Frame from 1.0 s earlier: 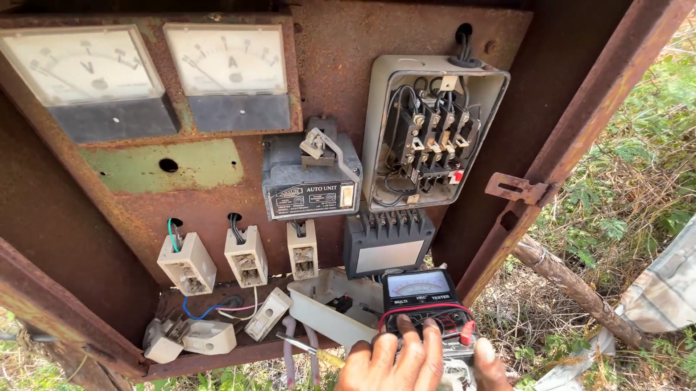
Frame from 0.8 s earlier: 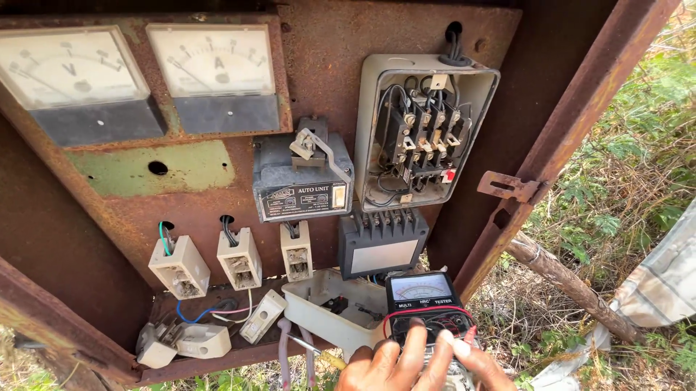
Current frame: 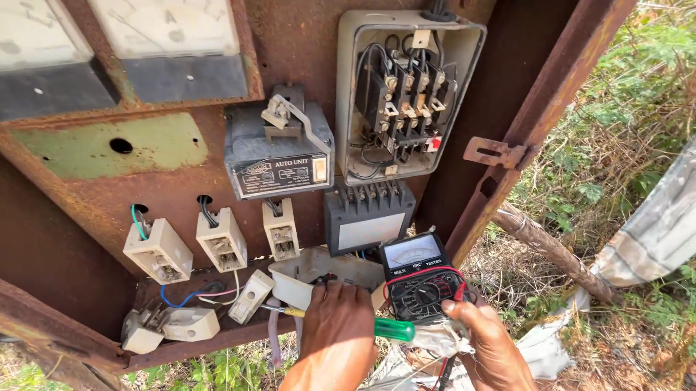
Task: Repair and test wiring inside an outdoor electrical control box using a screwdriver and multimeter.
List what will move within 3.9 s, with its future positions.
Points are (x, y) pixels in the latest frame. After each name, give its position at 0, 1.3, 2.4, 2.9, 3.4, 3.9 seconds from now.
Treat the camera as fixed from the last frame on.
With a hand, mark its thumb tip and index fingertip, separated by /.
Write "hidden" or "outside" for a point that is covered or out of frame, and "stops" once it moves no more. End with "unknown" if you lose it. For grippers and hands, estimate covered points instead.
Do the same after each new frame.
black analog multimeter with leads: (422, 279) (428, 281) (466, 323) (442, 372) (421, 381) (405, 368)
green-handled screwdriver: (381, 327) (389, 291) (430, 331) (415, 377) (399, 379) (386, 361)
left hand: (356, 324)/(353, 300) (412, 290)/(395, 285) (457, 340)/(437, 300) (436, 384)/(422, 350) (413, 387)/(408, 368) (398, 374)/(396, 365)
right hand: (452, 306)/(433, 295) (466, 316)/(448, 283) (487, 340)/(468, 325) (455, 389)/(444, 372) outside/(427, 377) (416, 382)/(415, 372)

